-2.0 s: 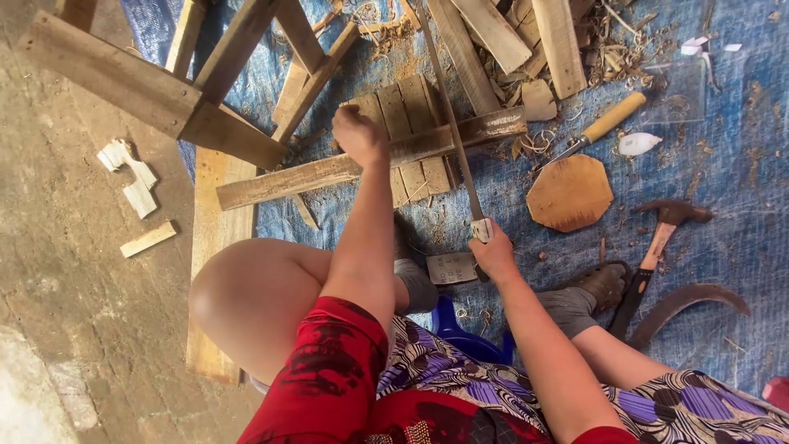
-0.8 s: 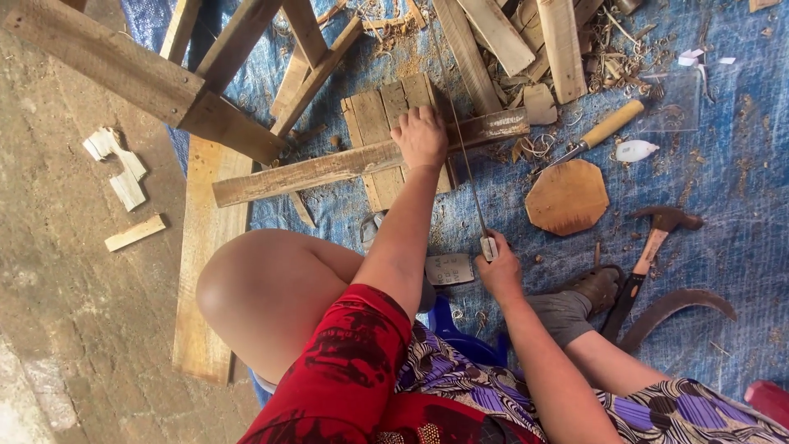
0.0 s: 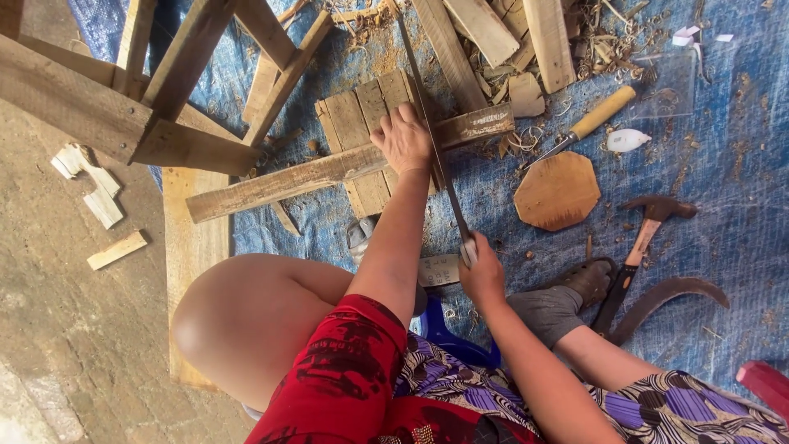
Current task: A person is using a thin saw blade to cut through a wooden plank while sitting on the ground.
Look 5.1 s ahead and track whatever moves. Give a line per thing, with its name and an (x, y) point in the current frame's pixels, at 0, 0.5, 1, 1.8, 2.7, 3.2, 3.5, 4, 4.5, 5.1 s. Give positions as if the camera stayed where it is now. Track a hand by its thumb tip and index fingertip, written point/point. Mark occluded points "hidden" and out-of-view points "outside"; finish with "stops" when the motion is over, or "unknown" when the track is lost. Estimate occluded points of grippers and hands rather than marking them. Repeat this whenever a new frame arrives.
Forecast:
thin hand saw with white handle: (434, 142) (442, 170) (436, 133) (446, 137) (443, 132) (443, 135) (444, 136) (441, 134) (451, 139) (454, 140)
left hand: (421, 122)/(411, 117) (422, 121)/(411, 114) (411, 123)/(402, 113) outside outside outside outside outside (154, 280)/(161, 279) (412, 143)/(402, 128)
right hand: (460, 257)/(470, 231) (469, 285)/(476, 259) (463, 239)/(466, 213) (473, 227)/(480, 198) (475, 227)/(481, 196) (476, 228)/(479, 199) (477, 228)/(481, 197) (474, 226)/(478, 197) (473, 233)/(483, 204) (469, 236)/(474, 218)

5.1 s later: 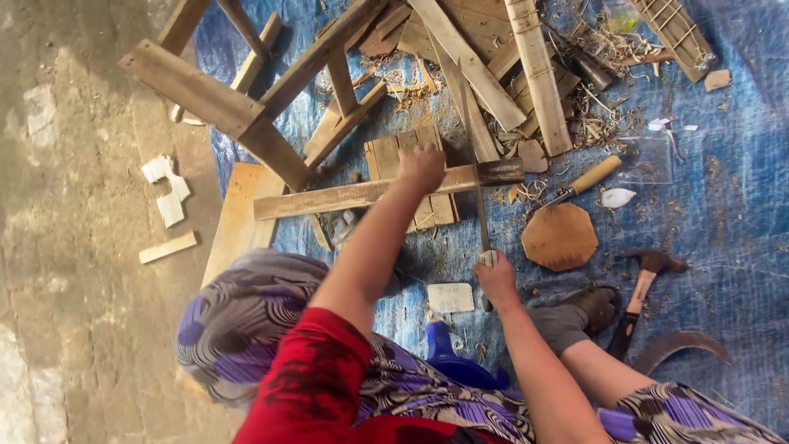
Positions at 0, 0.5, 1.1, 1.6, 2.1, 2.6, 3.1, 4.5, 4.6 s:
thin hand saw with white handle: (477, 179) (463, 178) (456, 238) (439, 160) (446, 200) (452, 233) (446, 200) (454, 233) (454, 234)
long narrow weathered wooden plank: (390, 190) (372, 193) (372, 192) stops
right hand: (480, 263)/(486, 250) (468, 266)/(476, 251) (474, 341)/(485, 315) (453, 267)/(459, 250) (459, 303)/(468, 286) (458, 335)/(470, 320) (457, 308)/(468, 295) (462, 337)/(474, 320) (462, 338)/(472, 321)

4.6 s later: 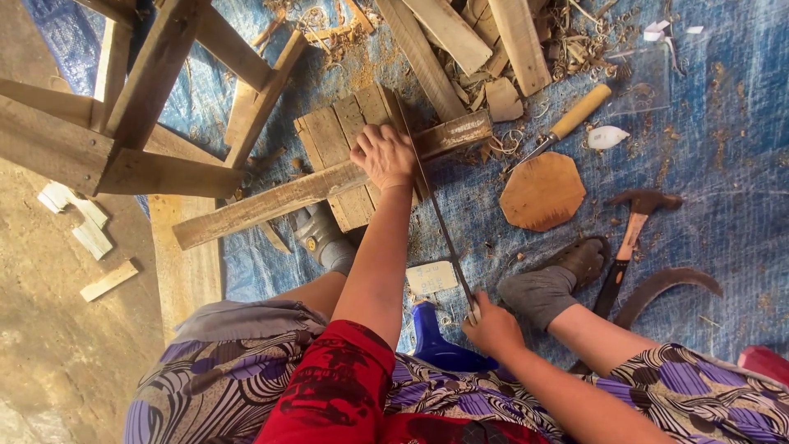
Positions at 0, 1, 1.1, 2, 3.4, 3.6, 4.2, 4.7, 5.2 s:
thin hand saw with white handle: (436, 210) (405, 124) (410, 141) (440, 212) (432, 193) (411, 143) (413, 149) (432, 199) (443, 225)
long narrow weathered wooden plank: (334, 180) (334, 180) (331, 181) (337, 177) (328, 187) (329, 196) stops
right hand: (466, 321)/(474, 297) (437, 236)/(448, 222) (441, 266)/(452, 246) (474, 323)/(481, 303) (462, 300)/(469, 273) (442, 248)/(452, 223) (443, 255)/(456, 229) (466, 301)/(471, 280) (473, 329)/(481, 292)

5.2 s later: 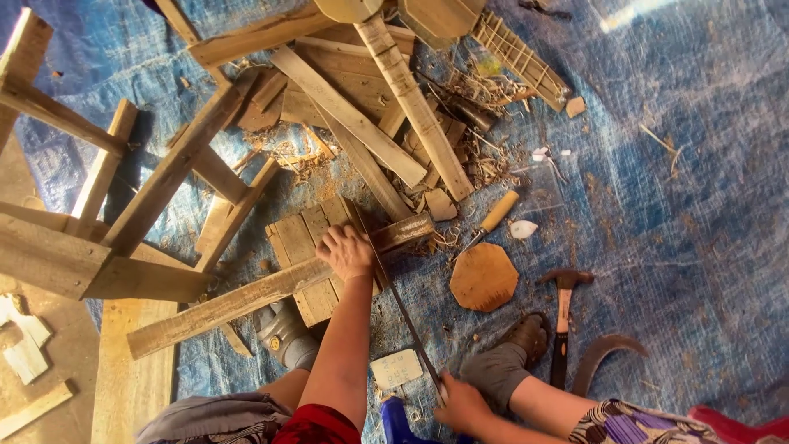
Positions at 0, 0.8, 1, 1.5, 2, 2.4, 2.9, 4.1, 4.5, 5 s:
thin hand saw with white handle: (401, 306) (407, 306) (406, 292) (418, 282) (429, 267) (414, 283) (405, 277) (410, 285) (410, 290) (375, 249)
long narrow weathered wooden plank: (285, 282) (296, 283) (301, 276) (306, 263) (308, 272) (306, 272) (307, 263) (309, 281) (310, 280) (302, 277)
left hand: (358, 233)/(353, 236) (366, 236)/(356, 236) (350, 237)/(345, 238) (339, 251)/(325, 232) (364, 239)/(362, 231) (362, 240)/(362, 229) (367, 232)/(360, 225) (361, 254)/(352, 246) (364, 248)/(355, 236) (358, 239)/(347, 236)
right hand: (439, 413)/(443, 372) (447, 410)/(448, 376) (442, 399)/(444, 365) (455, 391)/(454, 360) (469, 377)/(479, 350) (458, 375)/(459, 342) (455, 375)/(458, 346) (456, 375)/(459, 349) (450, 381)/(457, 358) (417, 332)/(423, 316)

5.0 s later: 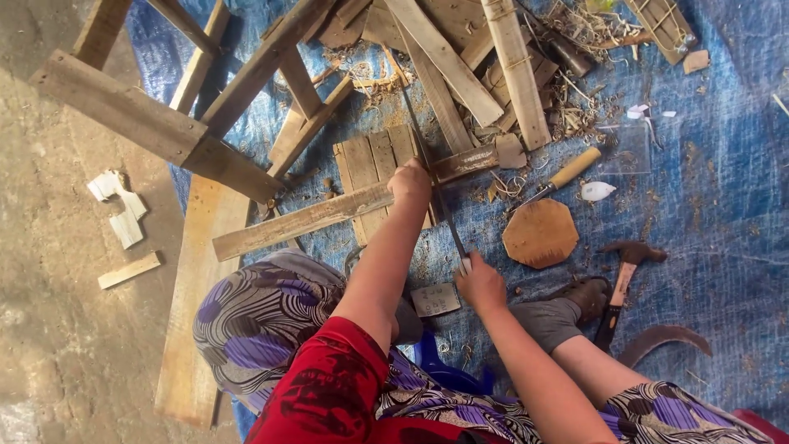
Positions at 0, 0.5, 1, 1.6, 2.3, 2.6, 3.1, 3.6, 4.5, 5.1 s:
thin hand saw with white handle: (435, 185) (438, 199) (451, 234) (432, 171) (429, 149) (457, 240) (430, 151) (439, 163) (438, 169) (432, 157)
left hand: (417, 176)/(406, 172) (411, 172)/(408, 153) (412, 174)/(405, 160) (408, 172)/(403, 168) stops
right hand: (460, 271)/(468, 259) (465, 294)/(473, 280) (479, 334)/(486, 314) (451, 266)/(464, 252) (441, 240)/(452, 227) (478, 344)/(485, 318) (446, 239)/(454, 224) (451, 251)/(463, 241) (447, 265)/(459, 255) (450, 250)/(458, 240)

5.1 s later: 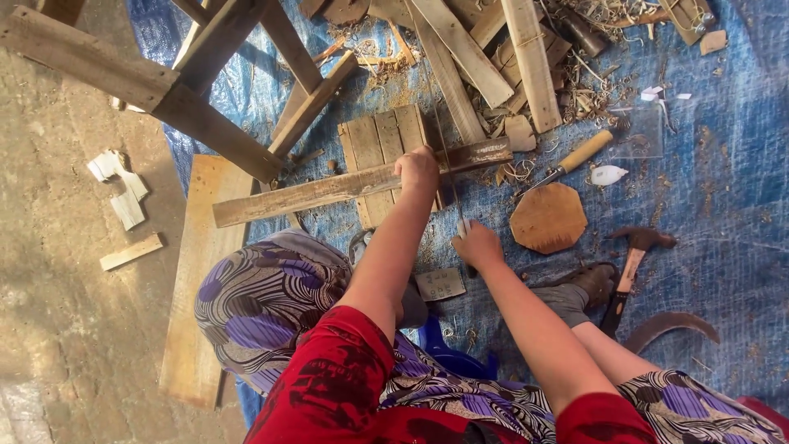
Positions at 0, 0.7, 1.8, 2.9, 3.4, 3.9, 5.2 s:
thin hand saw with white handle: (443, 142) (446, 144) (462, 208) (467, 223) (432, 151) (450, 190) (463, 230)
right hand: (458, 238)/(467, 228) (458, 244)/(469, 238) (476, 306)/(484, 287) (490, 323)/(494, 302) (450, 243)/(463, 230) (468, 279)/(479, 258) (481, 329)/(486, 308)

